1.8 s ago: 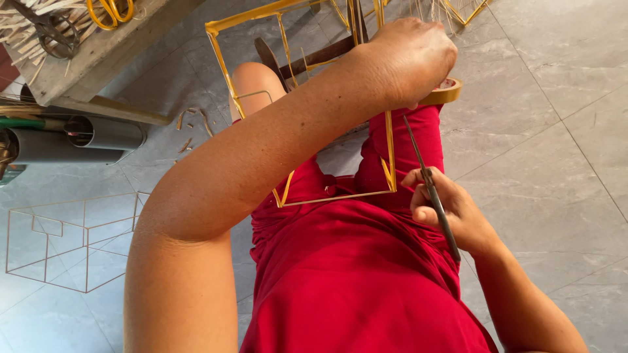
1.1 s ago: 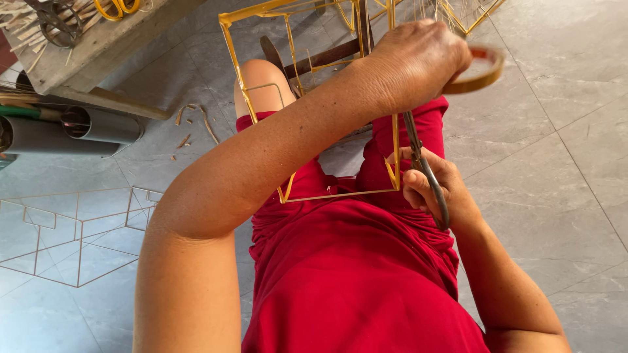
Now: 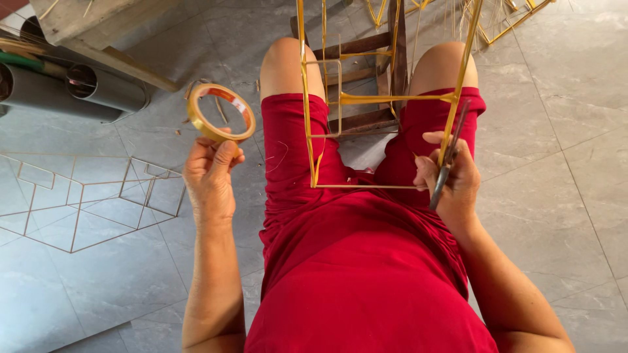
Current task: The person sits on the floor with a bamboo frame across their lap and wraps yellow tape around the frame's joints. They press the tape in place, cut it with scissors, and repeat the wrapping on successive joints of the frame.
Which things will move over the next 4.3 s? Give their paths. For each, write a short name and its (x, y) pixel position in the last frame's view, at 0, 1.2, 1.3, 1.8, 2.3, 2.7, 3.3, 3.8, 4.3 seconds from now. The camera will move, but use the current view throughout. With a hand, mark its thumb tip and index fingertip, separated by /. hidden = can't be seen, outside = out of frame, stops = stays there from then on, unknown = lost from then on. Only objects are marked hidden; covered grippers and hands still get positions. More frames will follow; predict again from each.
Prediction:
yellow tape roll: (222, 113) (384, 183) (374, 173) (376, 144) (392, 147) (529, 128) (485, 110) (462, 111) (453, 115)
large dark metal scissors: (448, 159) (466, 169) (470, 168) (469, 143) (484, 135) (601, 151) (555, 111) (533, 116) (524, 118)
yellow-taped bamboo box frame: (378, 83) (377, 56) (377, 56) (380, 58) (379, 63) (385, 65) (380, 63) (380, 57) (367, 58)
left hand: (230, 141)/(228, 133) (331, 194)/(333, 174) (315, 168)/(312, 142) (317, 131)/(308, 114) (325, 140)/(320, 118) (323, 142)/(318, 120) (337, 149)/(334, 129) (343, 141)/(343, 124) (435, 123)/(441, 111)
right hand: (421, 155)/(429, 135) (420, 202)/(418, 159) (422, 198)/(421, 157) (421, 168)/(427, 130) (446, 171)/(445, 126) (539, 141)/(566, 116) (498, 123)/(529, 95) (482, 123)/(507, 98) (474, 126)/(497, 104)

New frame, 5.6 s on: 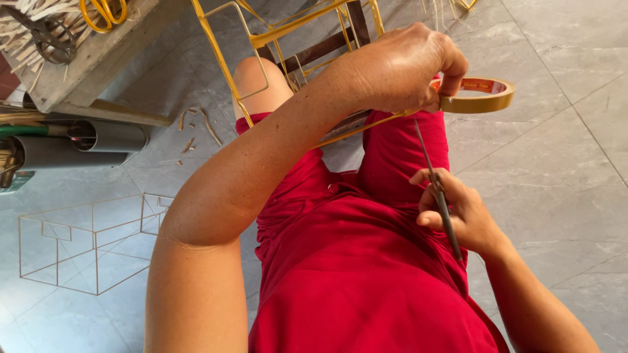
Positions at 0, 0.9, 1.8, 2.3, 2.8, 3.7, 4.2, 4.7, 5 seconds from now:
yellow tape roll: (473, 95) (322, 1) (224, 114) (234, 103) (253, 99) (247, 115) (316, 118) (313, 95) (310, 94)
large dark metal scissors: (438, 191) (504, 130) outside outside outside (464, 55) (381, 92) (373, 77) (371, 69)
yellow-taped bamboo box frame: (299, 64) (316, 62) (294, 20) (313, 35) (321, 50) (320, 56) (325, 61) (333, 57) (331, 61)
left hand: (431, 106)/(446, 95) outside/(312, 5) (239, 147)/(231, 139) (252, 133)/(250, 131) (263, 127)/(259, 123) (261, 152)/(256, 141) (268, 115)/(260, 95) (277, 85)/(263, 67) (279, 95)/(274, 75)
right hand: (418, 218)/(419, 182) (452, 123)/(478, 110) (422, 3)/outside outside outside (420, 70)/(437, 46) (351, 122)/(348, 87) (341, 100)/(348, 74) (341, 97)/(343, 65)

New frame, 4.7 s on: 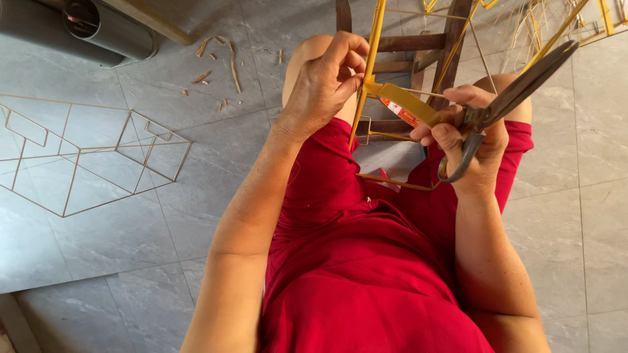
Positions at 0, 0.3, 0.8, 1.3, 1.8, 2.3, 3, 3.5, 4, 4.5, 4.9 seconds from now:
yellow tape roll: (407, 105) (412, 107) (534, 125) (517, 103) (511, 90) (507, 85) (512, 83) (494, 98) (438, 123) (417, 117) (407, 116)
large dark metal scissors: (483, 118) (493, 113) (569, 148) (539, 126) (516, 121) (511, 113) (519, 109) (525, 118) (489, 98) (459, 93) (461, 103)
yellow-taped bamboo box frame: (442, 74) (437, 76) (431, 89) (426, 81) (438, 80) (425, 64) (422, 50) (413, 47) (411, 40) (520, 82) (479, 97)
left hand: (366, 74)/(365, 51) (367, 87)/(369, 62) (371, 75)/(364, 85) (365, 71)/(359, 89) (374, 92)/(393, 73) (390, 79)/(393, 68) (464, 91)/(467, 85) (464, 115)/(466, 96) (391, 149)/(378, 149) (379, 109)/(378, 91) (350, 99)/(357, 90)
right hand: (437, 125)/(453, 100) (447, 127)/(461, 93) (530, 148)/(578, 124) (506, 131)/(548, 112) (486, 118)/(523, 107) (483, 113)/(522, 97) (490, 107)/(530, 92) (490, 119)/(528, 96) (436, 138)/(461, 53) (419, 134)/(463, 71) (407, 134)/(443, 90)

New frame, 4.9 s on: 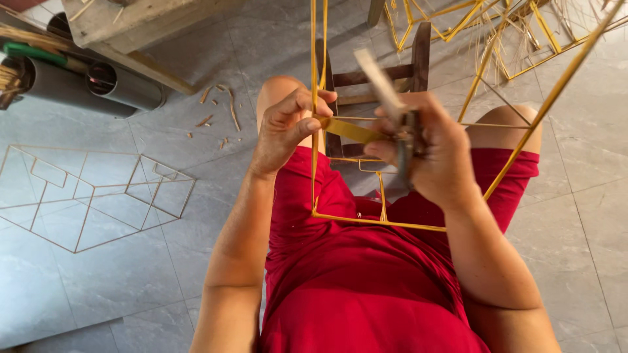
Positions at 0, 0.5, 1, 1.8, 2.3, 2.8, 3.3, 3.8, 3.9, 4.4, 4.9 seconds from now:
yellow tape roll: (361, 131) (574, 157) (569, 148) (491, 134) (488, 142) (487, 139) (508, 151) (482, 160) (476, 163) (411, 156) (559, 200)
large dark metal scissors: (400, 118) outside outside (555, 150) (559, 149) (546, 152) (551, 161) (555, 167) (556, 175) (454, 171) outside
yellow-taped bamboo box frame: (417, 113) (412, 114) (413, 115) (398, 113) (398, 109) (391, 104) (388, 101) (437, 129) (434, 124) (432, 140) (419, 146)
left hand: (318, 123)/(325, 116) (316, 119)/(313, 120) (313, 113)/(312, 120) (315, 117)/(316, 107) (324, 117)/(320, 93) (409, 126)/(410, 102) (479, 142)/(488, 133) (473, 196)/(440, 175) (457, 194)/(417, 173) (376, 154)/(380, 145) (350, 153)/(342, 150)
right hand: (363, 146)/(385, 109) (574, 169)/(623, 150) (565, 163)/(620, 149) (508, 140)/(528, 139) (509, 144)/(524, 143) (502, 144)/(518, 139) (507, 162)/(528, 146) (495, 188)/(522, 143) (490, 195)/(525, 149) (413, 179)/(456, 144) (585, 227)/outside

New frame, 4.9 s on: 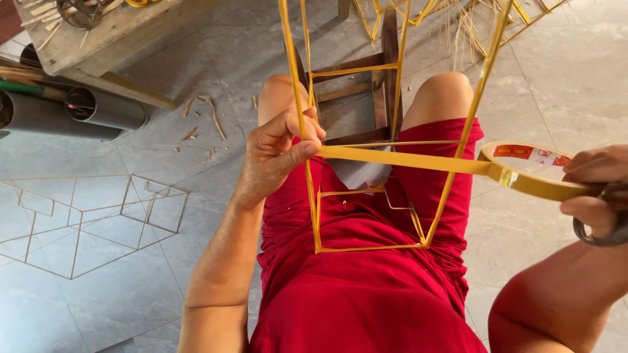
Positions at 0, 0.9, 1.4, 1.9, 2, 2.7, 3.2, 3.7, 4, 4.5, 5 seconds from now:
yellow tape roll: (535, 171) (488, 141) (452, 146) (434, 148) (438, 149) (435, 142) (473, 138) (473, 112) (483, 119) (491, 114) (383, 128)
large dark metal scissors: (606, 211) (573, 150) (533, 165) (503, 169) (501, 168) (506, 151) (547, 149) (485, 202) (442, 197) (439, 184) (540, 134)
yellow-taped bamboo box frame: (383, 132) (374, 130) (367, 122) (353, 116) (361, 116) (359, 115) (355, 118) (344, 121) (347, 117) (348, 115) (380, 117)
left hand: (318, 148)/(310, 146) (327, 148)/(324, 136) (327, 134)/(317, 131) (390, 150)/(416, 117) (410, 139)/(433, 108) (429, 140)/(413, 126) (440, 119)/(442, 117) (435, 118)/(453, 98) (438, 113)/(461, 103) (464, 111)/(471, 105) outside
right hand: (563, 194)/(600, 135) (514, 154)/(546, 134) (480, 162)/(498, 149) (449, 167)/(466, 157) (449, 167)/(466, 156) (458, 154)/(472, 137) (479, 147)/(516, 129) (449, 239)/(457, 184) (425, 230)/(418, 187) (416, 203)/(415, 164) (479, 131)/(500, 123)

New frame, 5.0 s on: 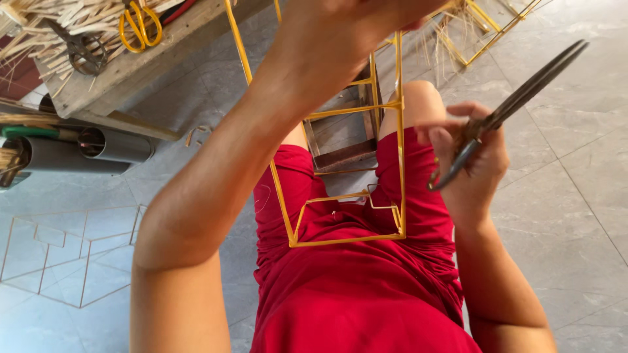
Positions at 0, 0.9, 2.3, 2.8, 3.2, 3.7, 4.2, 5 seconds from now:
yellow tape roll: (354, 134) (235, 163) (304, 171) (313, 172) (317, 170) (320, 163) (315, 156) (327, 118)
large dark metal scissors: (491, 122) (409, 233) outside (605, 136) (554, 123) (549, 146) (481, 134) (361, 112)
yellow-taped bamboo box frame: (329, 118) (325, 114) (582, 104) (541, 83) (501, 78) (480, 75) stops
left hand: outside (250, 182)/(244, 178) (309, 201)/(304, 195) (314, 201)/(310, 192) (316, 199)/(313, 189) (319, 194)/(318, 183) (315, 187)/(315, 173) (303, 142)/(300, 121)
right hand: (436, 126)/(454, 116) (388, 227)/(390, 218) outside outside (582, 93)/(572, 84) (589, 98)/(546, 116) unknown

